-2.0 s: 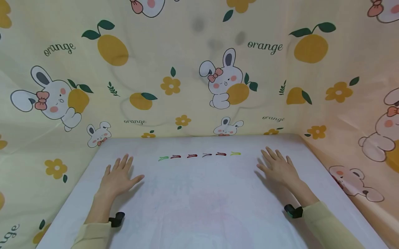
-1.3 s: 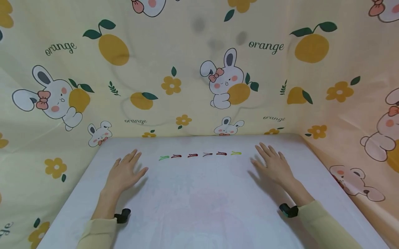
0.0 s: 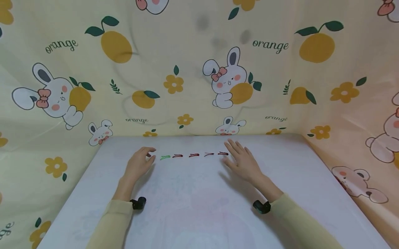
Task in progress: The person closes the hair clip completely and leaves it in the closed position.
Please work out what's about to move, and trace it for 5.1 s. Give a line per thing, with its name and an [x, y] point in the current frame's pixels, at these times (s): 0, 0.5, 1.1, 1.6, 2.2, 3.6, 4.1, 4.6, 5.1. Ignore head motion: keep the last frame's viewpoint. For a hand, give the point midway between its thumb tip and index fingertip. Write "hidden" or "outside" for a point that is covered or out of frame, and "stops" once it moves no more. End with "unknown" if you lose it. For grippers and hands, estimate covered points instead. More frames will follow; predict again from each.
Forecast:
green hair clip: [165, 158] [165, 158] [166, 157] [166, 157] [168, 156] [184, 149] [195, 145] [201, 147] [202, 150]
left hand: [159, 153] [164, 154] [166, 158] [166, 158] [167, 158] [184, 150] [195, 147] [203, 146] [203, 151]
right hand: [228, 151] [214, 156] [199, 161] [188, 161] [178, 160] [191, 149] [202, 146] [209, 148] [210, 151]

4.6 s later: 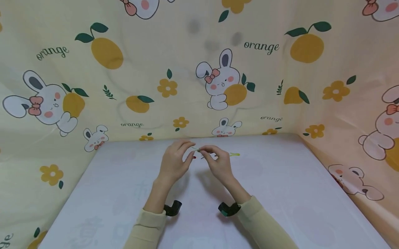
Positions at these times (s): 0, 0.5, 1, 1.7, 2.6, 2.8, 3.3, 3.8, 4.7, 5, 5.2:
green hair clip: [196, 149] [197, 153] [198, 153] [197, 156] [198, 155] [198, 155] [197, 154] [196, 153] [181, 154] [176, 156] [173, 157]
left hand: [198, 149] [199, 153] [199, 153] [197, 155] [198, 156] [199, 155] [198, 155] [195, 153] [181, 153] [176, 155] [174, 157]
right hand: [204, 150] [205, 153] [206, 153] [205, 156] [205, 155] [205, 154] [205, 154] [203, 154] [187, 154] [183, 156] [180, 158]

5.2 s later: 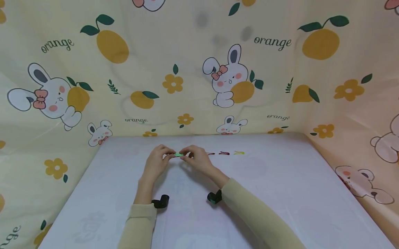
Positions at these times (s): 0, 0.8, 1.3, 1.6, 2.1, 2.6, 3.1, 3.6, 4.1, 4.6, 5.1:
green hair clip: [178, 155] [168, 164] stops
left hand: [178, 154] [168, 164] [167, 166] [166, 167] [166, 167] [170, 158] [175, 154] [177, 154] [178, 156] [178, 156] [181, 153]
right hand: [184, 155] [176, 164] [174, 166] [174, 167] [174, 166] [178, 158] [185, 150] [185, 152] [185, 154] [185, 156] [188, 152]

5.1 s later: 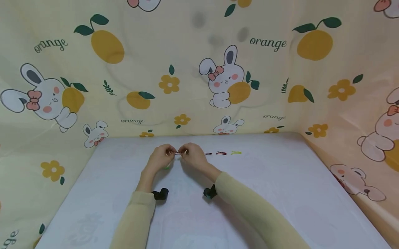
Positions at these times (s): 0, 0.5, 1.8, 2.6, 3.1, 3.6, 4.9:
red hair clip: [178, 153] [181, 147] [193, 149] [193, 154] stops
left hand: [178, 153] [182, 147] [194, 150] [193, 154] stops
right hand: [185, 153] [188, 146] [201, 148] [200, 153] stops

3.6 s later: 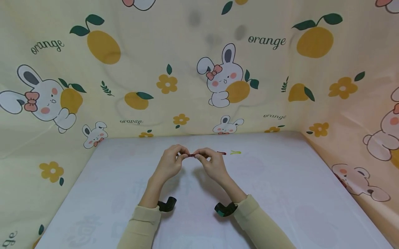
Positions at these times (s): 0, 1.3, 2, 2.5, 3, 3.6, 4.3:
red hair clip: [191, 156] [192, 154] [190, 153] [184, 155] [178, 160] [178, 165] [177, 167]
left hand: [192, 155] [194, 154] [191, 154] [186, 156] [180, 161] [179, 166] [179, 168]
right hand: [198, 155] [200, 152] [197, 154] [191, 155] [186, 161] [185, 166] [184, 167]

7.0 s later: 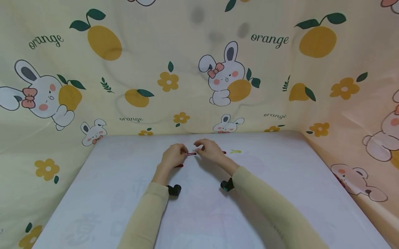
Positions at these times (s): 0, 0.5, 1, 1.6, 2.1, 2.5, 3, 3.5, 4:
red hair clip: [192, 154] [192, 154] [190, 152] [191, 149] [193, 144] [195, 140] [196, 139] [197, 141] [199, 144]
left hand: [190, 154] [191, 155] [189, 153] [190, 150] [194, 146] [195, 140] [197, 139] [198, 141] [200, 144]
right hand: [199, 147] [198, 150] [197, 152] [197, 148] [200, 143] [203, 140] [204, 139] [205, 141] [206, 143]

